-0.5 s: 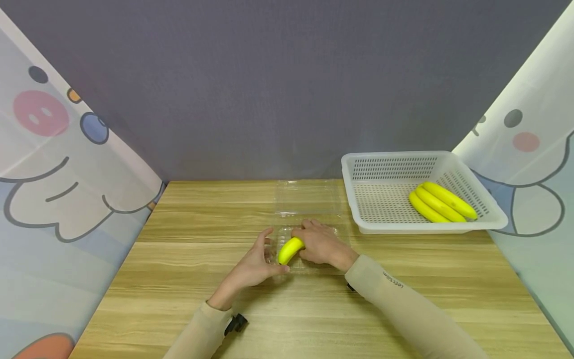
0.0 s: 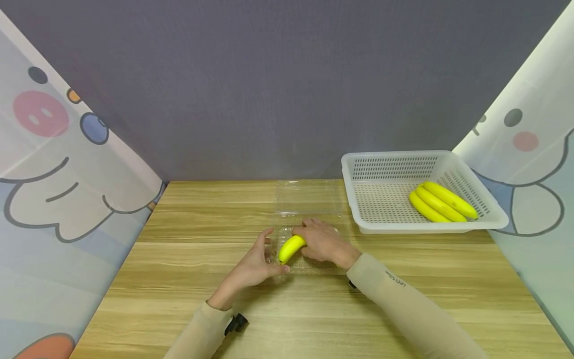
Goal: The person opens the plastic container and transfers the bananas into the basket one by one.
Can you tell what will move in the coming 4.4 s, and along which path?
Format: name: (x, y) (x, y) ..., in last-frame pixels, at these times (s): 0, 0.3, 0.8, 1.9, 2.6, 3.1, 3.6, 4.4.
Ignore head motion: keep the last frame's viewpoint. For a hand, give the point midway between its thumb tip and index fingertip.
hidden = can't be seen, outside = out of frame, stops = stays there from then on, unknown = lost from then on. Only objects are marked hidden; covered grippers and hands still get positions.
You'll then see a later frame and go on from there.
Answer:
yellow banana: (307, 241) (307, 238) (309, 234) (319, 225) (330, 214) (339, 205) (350, 198) (369, 182)
right hand: (297, 248) (296, 244) (298, 239) (307, 232) (317, 222) (327, 209) (338, 200) (361, 186)

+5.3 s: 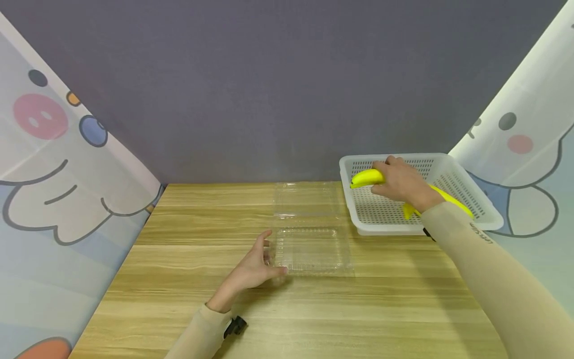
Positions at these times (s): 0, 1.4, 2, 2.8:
yellow banana: (384, 181) (398, 196) (390, 199) (389, 199)
right hand: (379, 180) (395, 193) (398, 194) (389, 190)

